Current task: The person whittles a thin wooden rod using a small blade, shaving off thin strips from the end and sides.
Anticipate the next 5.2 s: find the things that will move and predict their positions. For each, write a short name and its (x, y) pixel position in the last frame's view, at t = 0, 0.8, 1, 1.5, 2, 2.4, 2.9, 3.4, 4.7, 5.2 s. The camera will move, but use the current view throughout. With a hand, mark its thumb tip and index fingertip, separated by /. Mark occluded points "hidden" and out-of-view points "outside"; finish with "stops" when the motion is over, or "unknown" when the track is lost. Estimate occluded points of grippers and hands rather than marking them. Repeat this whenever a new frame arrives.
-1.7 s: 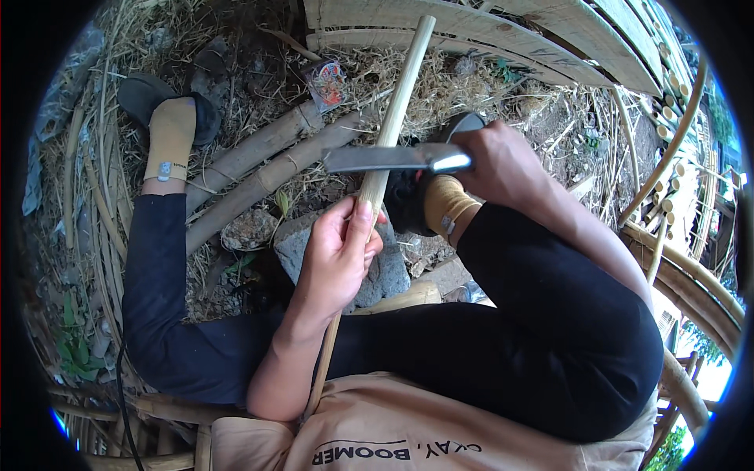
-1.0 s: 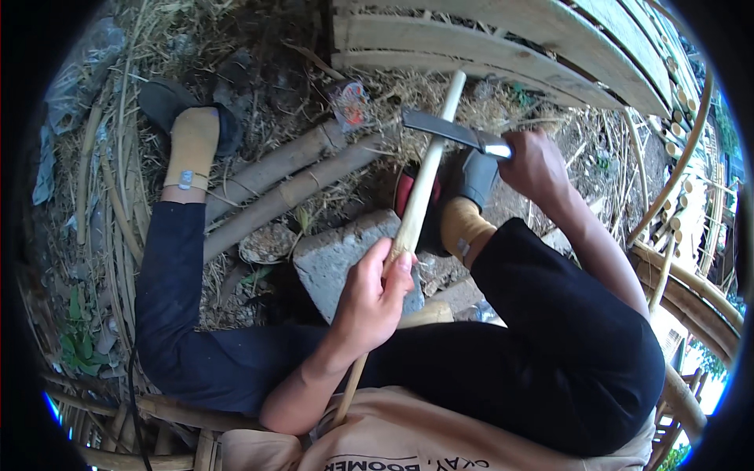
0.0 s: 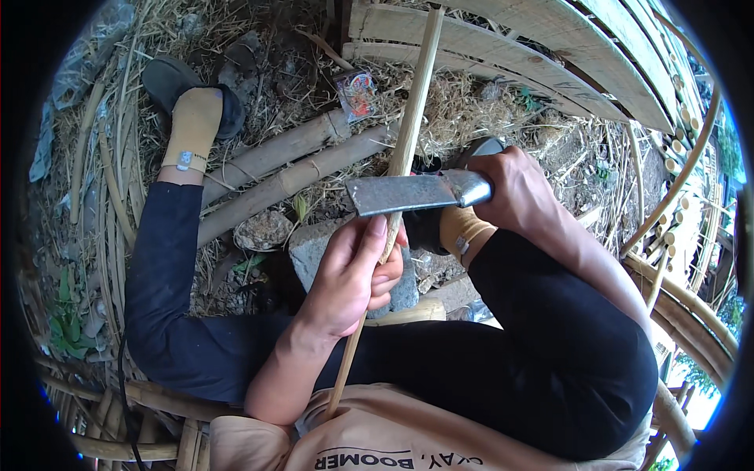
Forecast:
thin pale wooden rod: (390, 224) (378, 216) (376, 222) (381, 226) (375, 223) (380, 221) (389, 239) (354, 238) (368, 214) (371, 215)
broad steel knife: (430, 191) (422, 192) (416, 197) (432, 186) (446, 165) (415, 189) (473, 117) (455, 138) (434, 153) (435, 148)
left hand: (379, 216)/(404, 242) (390, 226)/(396, 234) (387, 232)/(388, 229) (390, 236)/(392, 238) (387, 237)/(389, 241) (386, 232)/(378, 212) (393, 254)/(383, 246) (338, 220)/(379, 237) (372, 202)/(388, 227) (389, 208)/(387, 231)
right hand: (478, 195)/(473, 182) (457, 203)/(463, 189) (459, 198)/(463, 186) (472, 179)/(469, 162) (493, 172)/(491, 163) (469, 191)/(470, 181) (510, 143)/(515, 143) (478, 162)/(490, 160) (466, 177)/(476, 171) (470, 175)/(480, 167)

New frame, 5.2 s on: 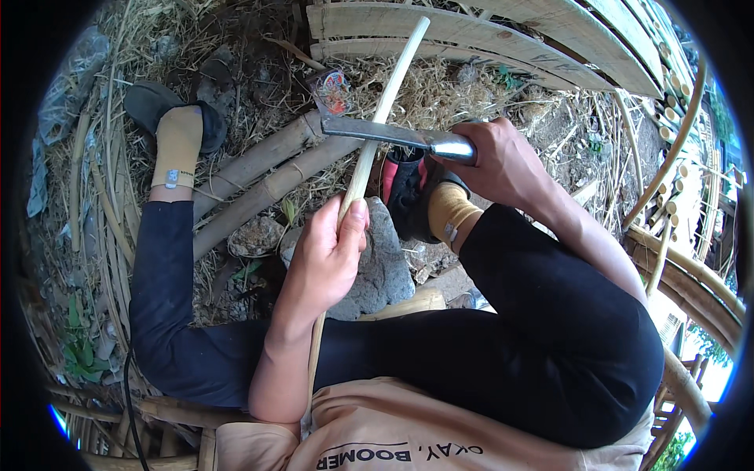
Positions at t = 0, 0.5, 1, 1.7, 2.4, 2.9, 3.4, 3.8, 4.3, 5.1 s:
thin pale wooden rod: (349, 212) (357, 224) (363, 241) (366, 236) (372, 235) (397, 250) (377, 235) (375, 243) (372, 235) (387, 258)
broad steel knife: (410, 138) (413, 148) (459, 91) (415, 146) (425, 146) (484, 74) (411, 154) (452, 86) (425, 147) (477, 52)
left hand: (365, 203)/(368, 226) (368, 220)/(362, 234) (373, 241)/(368, 256) (375, 235)/(380, 261) (366, 228)/(380, 264) (392, 248)/(399, 279) (366, 226)/(383, 267) (370, 239)/(383, 277) (359, 231)/(372, 275) (389, 264)/(391, 300)
right hand: (448, 161)/(458, 152) (466, 153)/(466, 144) (500, 121)/(498, 114) (471, 145)/(468, 138) (481, 152)/(478, 140) (519, 102)/(514, 92) (464, 161)/(468, 146) (500, 115)/(496, 105) (482, 145)/(479, 135) (530, 82)/(526, 63)

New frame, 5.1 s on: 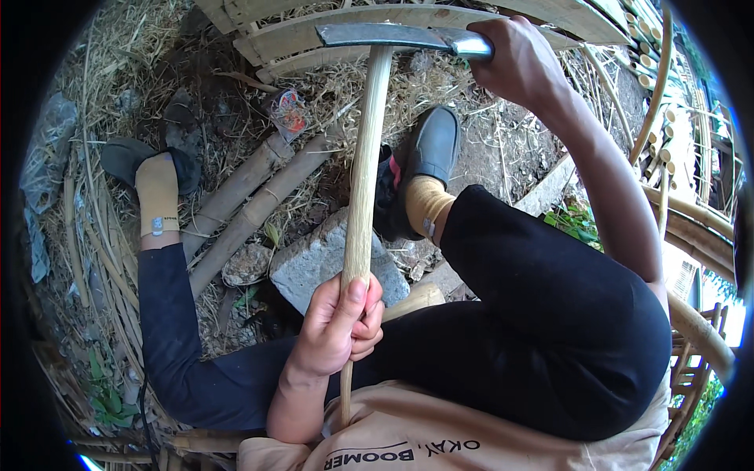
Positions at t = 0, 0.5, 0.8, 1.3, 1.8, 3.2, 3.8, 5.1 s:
thin pale wooden rod: (356, 268) (340, 259) (348, 266) (350, 273) (337, 272) (343, 252) (360, 257) (341, 246)
broad steel knife: (418, 38) (470, 19) (419, 42) (415, 52) (461, 49) (395, 131) (404, 90) (385, 141)
left hand: (358, 275)/(369, 309) (337, 264)/(356, 296) (345, 274)/(364, 304) (349, 280)/(363, 310) (318, 274)/(350, 308) (325, 237)/(353, 251) (341, 242)/(371, 252) (328, 232)/(357, 239)
right hand: (480, 56)/(473, 36) (472, 38)/(496, 46) (466, 63)/(472, 56) (478, 59)/(468, 44) (502, 77)/(494, 65) (440, 137)/(440, 130) (448, 105)/(445, 97) (429, 138)/(426, 129)

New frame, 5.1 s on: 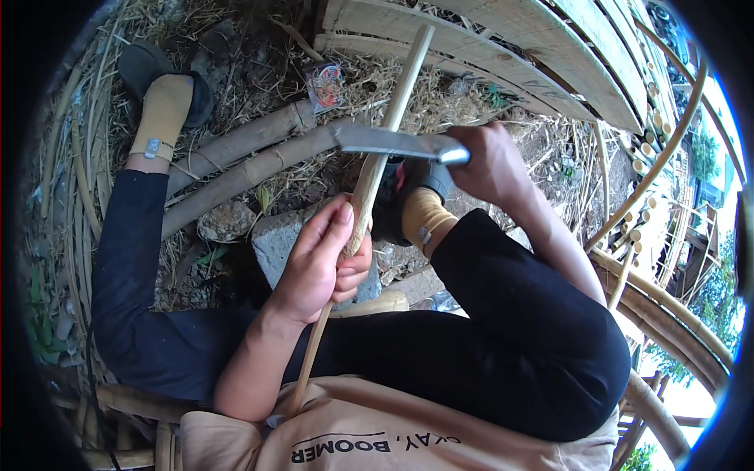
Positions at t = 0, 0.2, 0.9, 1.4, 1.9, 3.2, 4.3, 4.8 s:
thin pale wooden rod: (357, 226) (357, 236) (364, 243) (361, 242) (357, 241) (370, 225) (361, 221) (359, 219)
broad steel knife: (412, 145) (414, 126) (447, 96) (474, 90) (512, 82) (431, 123) (396, 181) (439, 108)
left hand: (349, 209)/(374, 224) (354, 221)/(376, 238) (357, 228)/(372, 249) unknown
right hand: (453, 156)/(452, 147) (457, 143)/(456, 135) (486, 129)/(483, 119) (506, 117)/(507, 110) (510, 111)/(515, 113) (476, 139)/(471, 130) (440, 181)/(434, 165) (475, 134)/(472, 129)

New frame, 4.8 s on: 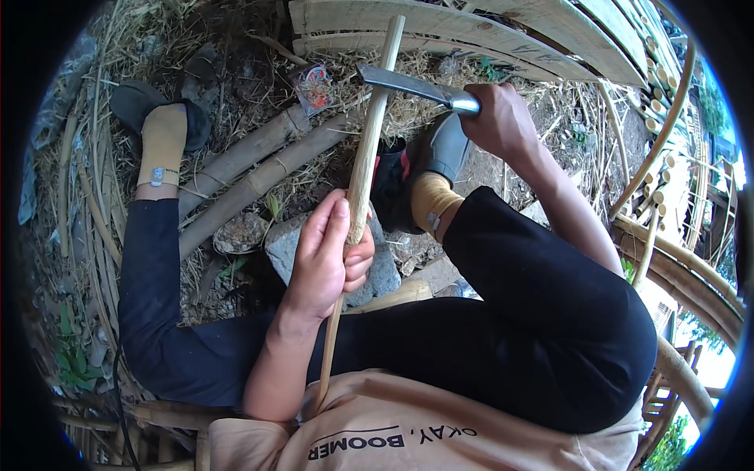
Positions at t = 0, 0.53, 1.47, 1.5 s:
thin pale wooden rod: (357, 214) (350, 199) stops
broad steel knife: (429, 91) (388, 164) stops
left hand: (343, 200)/(370, 213) (335, 180)/(362, 193) (352, 196)/(364, 188) (360, 201)/(367, 188)
right hand: (470, 111)/(467, 106) (433, 163)/(432, 150) (438, 151)/(436, 142) (436, 155)/(433, 146)

